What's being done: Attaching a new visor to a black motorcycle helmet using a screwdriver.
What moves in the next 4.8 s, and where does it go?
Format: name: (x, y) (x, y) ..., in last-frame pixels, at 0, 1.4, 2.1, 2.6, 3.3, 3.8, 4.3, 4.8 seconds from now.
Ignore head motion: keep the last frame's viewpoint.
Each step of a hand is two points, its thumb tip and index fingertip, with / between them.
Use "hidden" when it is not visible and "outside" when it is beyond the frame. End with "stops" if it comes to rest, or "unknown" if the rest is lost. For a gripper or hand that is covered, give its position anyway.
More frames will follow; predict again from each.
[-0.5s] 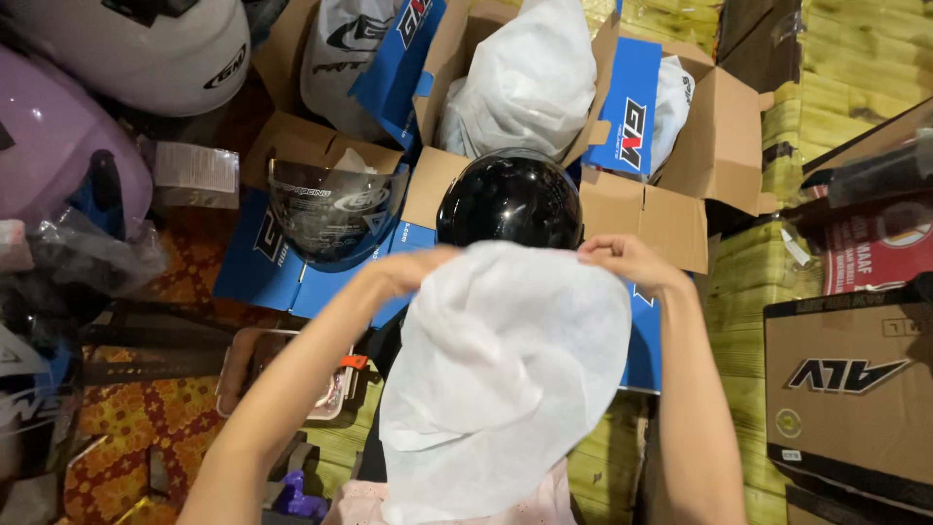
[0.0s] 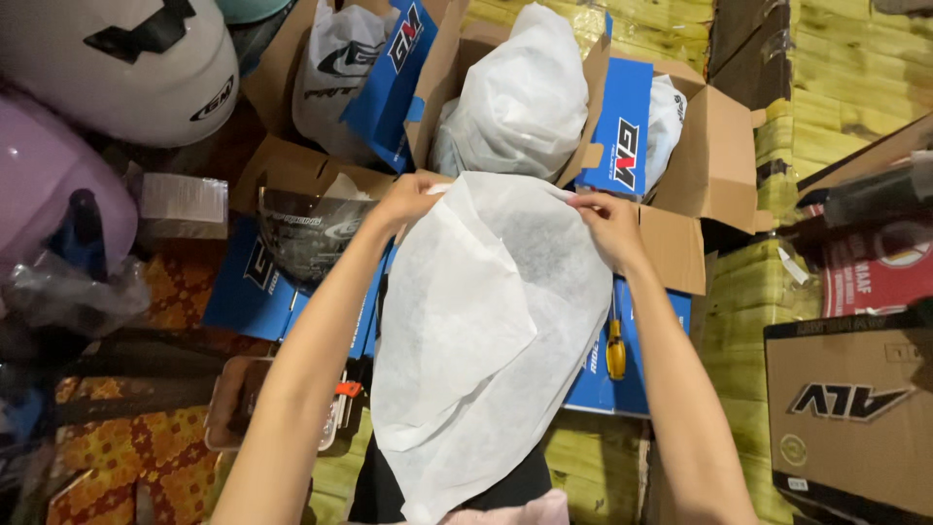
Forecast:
white fabric helmet bag: (488, 328) (494, 311) (489, 302) (476, 303) (469, 305) (468, 305) (466, 304) (477, 307)
glossy black motorcycle helmet: (522, 241) (524, 239) (523, 245) (508, 241) (495, 245) (486, 241) (488, 238) (505, 239)
left hand: (465, 198)/(454, 194) (526, 243)/(533, 222) (527, 239)/(540, 223) (522, 246)/(539, 224) (427, 259)/(428, 250) (445, 255)/(439, 245) (429, 262)/(427, 256) (439, 213)/(440, 234)
right hand: (574, 218)/(565, 201) (591, 266)/(583, 249) (554, 328)/(550, 309) (564, 324)/(563, 318) (532, 236)/(538, 204) (530, 235)/(537, 200) (530, 236)/(538, 202) (585, 248)/(568, 260)

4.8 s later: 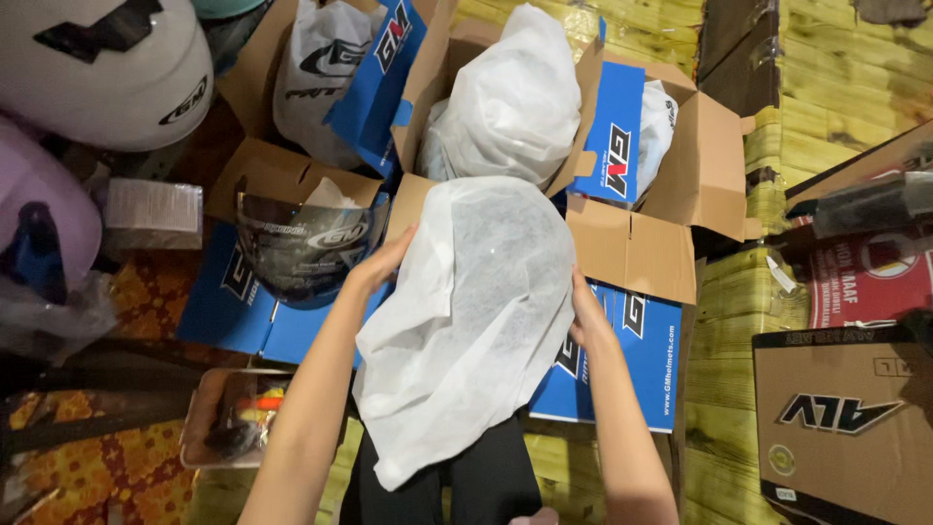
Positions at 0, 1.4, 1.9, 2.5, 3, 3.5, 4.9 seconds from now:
white fabric helmet bag: (464, 321) (472, 292) (487, 292) (469, 278) (453, 269) (490, 251) (491, 301)
glossy black motorcycle helmet: (493, 255) (502, 240) (503, 244) (498, 242) (502, 235) (513, 219) (534, 279)
left hand: (424, 224)/(426, 244) (426, 181)/(447, 173) (497, 159)/(482, 146) (539, 92)/(532, 93) (467, 141)/(476, 93) (550, 33)/(550, 19) (505, 204)/(497, 198)
right hand: (574, 261)/(556, 272) (571, 253)/(565, 229) (507, 234)/(541, 222) (531, 235)/(531, 205) (535, 223)/(510, 176) (535, 219)/(519, 178) (562, 371)/(588, 325)

